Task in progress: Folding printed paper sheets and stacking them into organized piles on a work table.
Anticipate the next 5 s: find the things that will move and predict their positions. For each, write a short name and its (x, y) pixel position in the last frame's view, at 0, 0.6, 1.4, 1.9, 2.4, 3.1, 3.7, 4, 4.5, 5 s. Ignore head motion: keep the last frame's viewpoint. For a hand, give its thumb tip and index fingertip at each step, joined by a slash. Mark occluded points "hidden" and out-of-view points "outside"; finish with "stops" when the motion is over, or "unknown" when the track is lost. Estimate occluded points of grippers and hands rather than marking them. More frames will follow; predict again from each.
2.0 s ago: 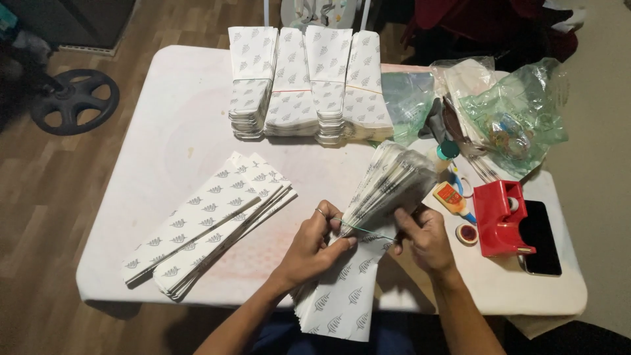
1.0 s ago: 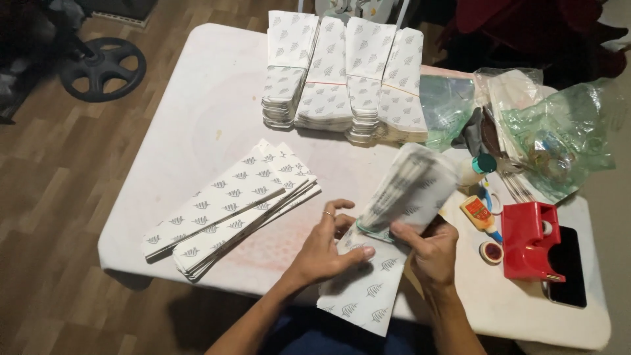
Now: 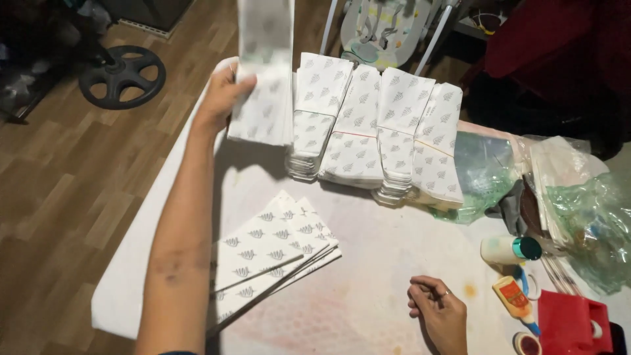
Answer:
bundle of printed paper sleeves with green rubber band: (264, 67) (271, 101) stops
thin stack of leaf-printed paper sheets: (248, 252) (248, 252) (248, 252) (222, 264) (286, 273) (378, 318) (382, 321) (331, 320) (305, 320) (351, 334)
single leaf-printed paper sleeve: hidden hidden hidden hidden hidden hidden hidden (412, 318) (402, 298) (384, 287)
left hand: (256, 81)/(254, 78) (263, 109)/(261, 109) unknown
right hand: (415, 287)/(413, 282) (411, 286)/(410, 282) (326, 249)/(324, 233) (285, 241)/(257, 224) (352, 272)/(343, 265) (437, 313)/(429, 306) (436, 322)/(436, 316) (446, 315)/(446, 311) (432, 320)/(432, 306) (429, 330)/(433, 317)

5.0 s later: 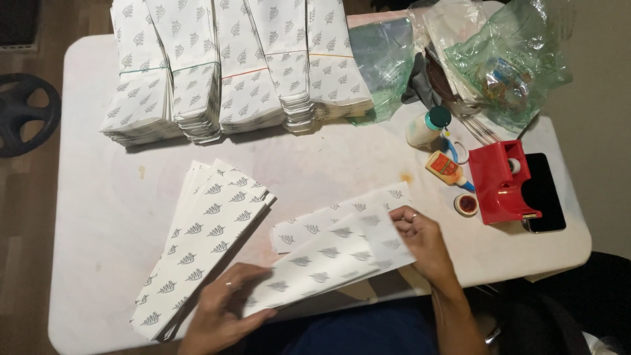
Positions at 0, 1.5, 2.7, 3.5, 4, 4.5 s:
thin stack of leaf-printed paper sheets: (314, 268) (192, 283) (233, 275) (215, 278) (322, 240) (351, 217)
single leaf-printed paper sleeve: hidden hidden hidden (368, 216) (353, 195) hidden
left hand: (273, 312)/(265, 272) outside/(137, 311) (198, 339)/(182, 294) (178, 337)/(158, 292) (277, 282)/(277, 238) (339, 255)/(341, 191)
right hand: (385, 234)/(386, 222) (421, 204)/(415, 197) (416, 203)/(415, 199) (419, 213)/(420, 203) (397, 232)/(392, 211) (410, 225)/(413, 181)

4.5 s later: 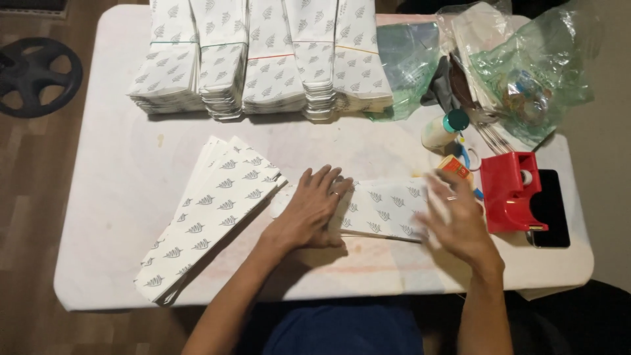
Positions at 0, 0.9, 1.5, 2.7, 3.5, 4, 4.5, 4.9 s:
thin stack of leaf-printed paper sheets: (207, 223) (212, 214) (258, 223) (308, 256) (201, 262) (321, 257) (213, 262) (314, 264)
single leaf-printed paper sleeve: hidden hidden hidden hidden hidden (389, 250) (358, 215) (358, 215)
left hand: (340, 244)/(350, 183) (226, 252)/(185, 209) (225, 275)/(225, 216) (277, 292)/(276, 238) (182, 313)/(170, 258) (282, 299)/(281, 241) (189, 314)/(180, 258) (280, 304)/(281, 248)
right hand: (414, 223)/(422, 180) (350, 229)/(339, 199) (358, 197)/(342, 183) (373, 235)/(375, 228) (437, 205)/(437, 193) (384, 240)/(382, 228) (440, 207)/(442, 198) (371, 244)/(370, 234)

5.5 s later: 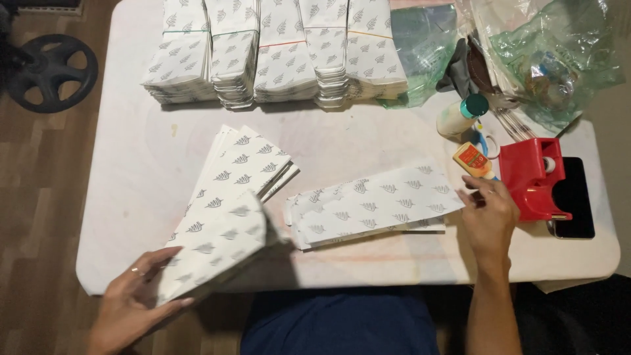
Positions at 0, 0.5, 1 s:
thin stack of leaf-printed paper sheets: (212, 248) (320, 243) (202, 250)
single leaf-printed paper sleeve: (380, 205) (369, 192) hidden
single leaf-printed paper sleeve: hidden (387, 231) (378, 202)
left hand: (193, 302)/(183, 250) (288, 282)/(287, 230) (185, 302)/(170, 253)
right hand: (457, 193)/(462, 179) (389, 229)/(385, 219) (455, 203)/(458, 190)

